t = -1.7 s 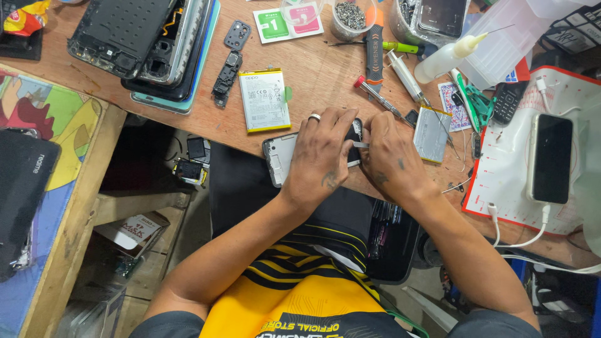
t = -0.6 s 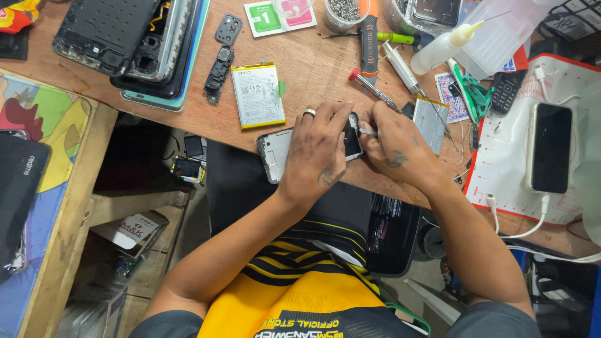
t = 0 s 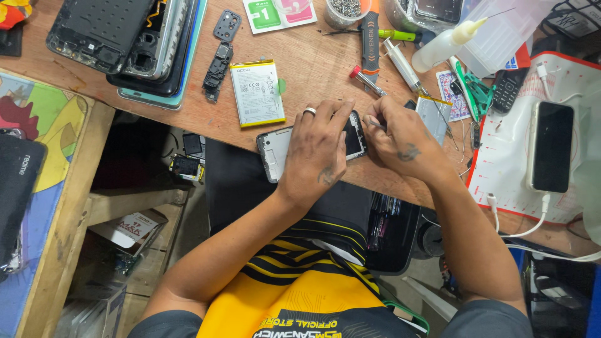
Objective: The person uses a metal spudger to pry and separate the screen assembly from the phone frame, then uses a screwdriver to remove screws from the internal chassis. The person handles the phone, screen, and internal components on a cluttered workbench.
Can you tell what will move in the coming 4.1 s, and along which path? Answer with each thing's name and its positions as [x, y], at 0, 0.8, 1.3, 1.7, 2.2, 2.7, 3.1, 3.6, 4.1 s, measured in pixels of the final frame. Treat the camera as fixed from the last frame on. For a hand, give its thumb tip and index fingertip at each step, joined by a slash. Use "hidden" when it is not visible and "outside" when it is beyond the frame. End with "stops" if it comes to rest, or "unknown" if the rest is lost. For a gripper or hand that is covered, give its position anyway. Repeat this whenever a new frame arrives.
thin metal spudger: [373, 122] hidden hidden hidden [378, 111] [370, 113] [384, 108] [357, 116] hidden
right hand: [367, 119]/[376, 119] [384, 122]/[388, 128] [368, 120]/[372, 112] [350, 141]/[363, 123] [356, 120]/[366, 116] [358, 106]/[368, 110] [365, 114]/[364, 114] [357, 118]/[362, 111] [354, 117]/[366, 114]

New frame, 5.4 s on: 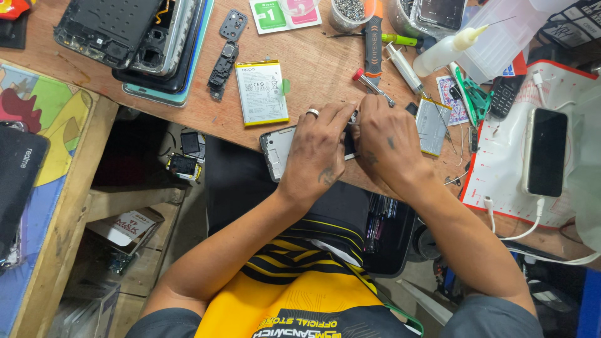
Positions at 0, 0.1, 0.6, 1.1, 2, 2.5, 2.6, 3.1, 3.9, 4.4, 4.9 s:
phone frame with silver plate and black patch: [316, 147] [316, 147] [315, 148] [314, 148] [316, 148] [315, 149] [315, 149] [320, 143] [341, 122] [343, 121] [332, 99]
thin metal spudger: hidden hidden hidden hidden [377, 115] [404, 127] [410, 130] [445, 146] [429, 148] [433, 148] [396, 159]
left hand: [337, 141]/[353, 100] [336, 142]/[353, 100] [341, 139]/[354, 102] [341, 139]/[353, 101] [342, 139]/[354, 100] [341, 142]/[356, 99] [342, 144]/[358, 97] [354, 166]/[355, 107] [376, 141]/[391, 111] [377, 145]/[395, 96] [368, 140]/[360, 140]
right hand: [360, 122]/[370, 113] [361, 122]/[369, 113] [360, 118]/[369, 114] [365, 118]/[373, 112] [360, 121]/[363, 107] [361, 109]/[367, 105] [362, 103]/[370, 104] [426, 118]/[419, 104] [393, 138]/[397, 137] [399, 136]/[393, 145] [403, 128]/[379, 142]

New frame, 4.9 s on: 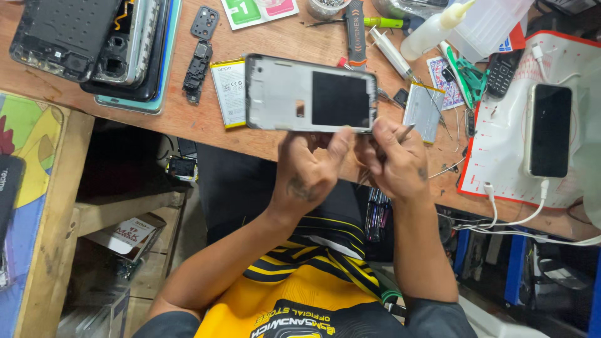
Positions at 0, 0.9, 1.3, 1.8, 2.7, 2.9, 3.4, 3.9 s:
phone frame with silver plate and black patch: [312, 95] [286, 116] [290, 118] [290, 119] [289, 113] [287, 105] [282, 84] [286, 72]
thin metal spudger: [387, 154] [366, 169] [364, 171] [346, 164] [348, 159] [350, 154] [363, 151] [348, 147]
left hand: [350, 137]/[344, 137] [316, 138]/[311, 154] [319, 138]/[312, 150] [322, 140]/[315, 152] [319, 137]/[312, 143] [316, 131]/[306, 145] [311, 106]/[300, 117] [316, 107]/[301, 99]
right hand: [392, 120]/[368, 137] [358, 158]/[369, 163] [353, 157]/[365, 165] [338, 165]/[347, 163] [338, 156]/[351, 159] [341, 153]/[353, 156] [350, 142]/[361, 148] [343, 150]/[353, 153]

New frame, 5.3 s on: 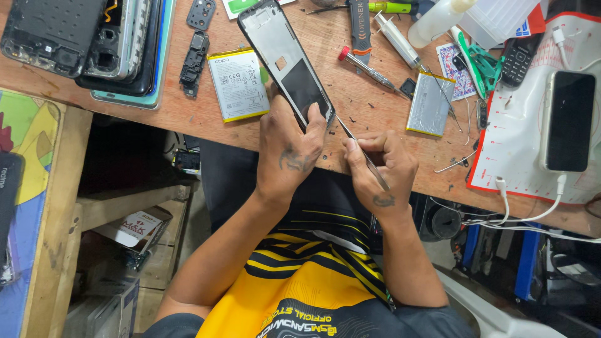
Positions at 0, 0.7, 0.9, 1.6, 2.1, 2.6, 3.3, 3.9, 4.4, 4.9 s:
phone frame with silver plate and black patch: [286, 68] [287, 63] [285, 62] [288, 61] [284, 74] [286, 69] [296, 69] [301, 68] stops
thin metal spudger: [363, 155] [358, 145] [371, 137] [380, 136] [366, 122] [360, 119] [382, 144] [364, 164] stops
left hand: [316, 106]/[302, 90] [317, 100]/[303, 94] [315, 98]/[300, 93] [313, 102]/[301, 89] [308, 114]/[304, 94] [311, 110]/[306, 99] [313, 102]/[303, 98] [314, 101]/[308, 98] [313, 101]/[306, 97] [314, 102]/[309, 101]
right hand: [351, 141]/[362, 147] [348, 137]/[356, 142] [357, 129]/[369, 135] [366, 126]/[374, 123] [338, 118]/[343, 116] [338, 115]/[346, 117] [377, 133]/[362, 132] [354, 153]/[359, 152] [353, 147]/[356, 149] [352, 144]/[356, 147]

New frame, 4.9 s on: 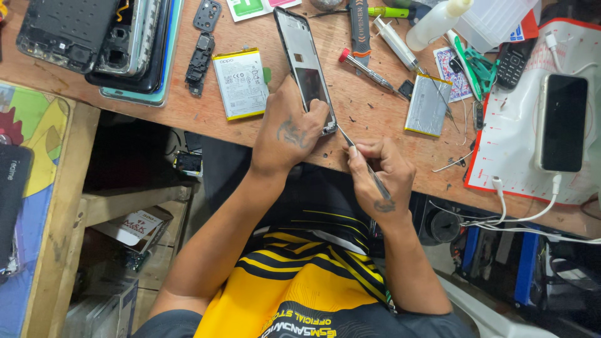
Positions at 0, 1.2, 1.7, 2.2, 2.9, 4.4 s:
thin metal spudger: [364, 162] [356, 147] [354, 150] [358, 155] stops
left hand: [316, 103]/[312, 103] [322, 102]/[267, 47] [320, 109]/[319, 96] [319, 108]/[317, 99] [319, 109]/[317, 101] [319, 113]/[318, 106]
right hand: [354, 146]/[357, 148] [346, 133]/[351, 137] [345, 138]/[349, 140] [348, 140]/[354, 144] stops

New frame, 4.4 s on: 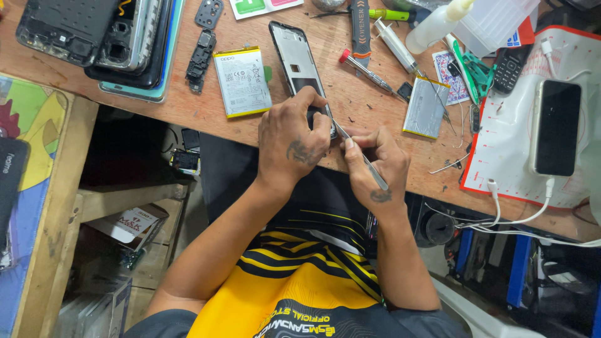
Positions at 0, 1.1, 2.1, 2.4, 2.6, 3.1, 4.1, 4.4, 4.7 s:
phone frame with silver plate and black patch: [302, 79] [304, 81] [306, 83] [306, 82] [306, 84] [308, 84] [306, 82] [314, 86] [312, 96]
thin metal spudger: [361, 155] [361, 154] [355, 133] [360, 145] [352, 123] [353, 125] [352, 125] [351, 122] [349, 127]
left hand: [321, 113]/[320, 107] [321, 115]/[323, 108] [322, 116]/[323, 111] [321, 117]/[323, 111] [322, 117]/[323, 111] [322, 117]/[324, 111] [322, 117]/[323, 111] [331, 114]/[318, 65] [310, 82]/[299, 24]
right hand: [350, 141]/[355, 145] [350, 138]/[356, 143] [347, 121]/[350, 125] [350, 130]/[353, 132] [342, 110]/[347, 112] [343, 112]/[347, 114] [341, 111]/[345, 113] [342, 110]/[347, 111] [340, 115]/[345, 115]

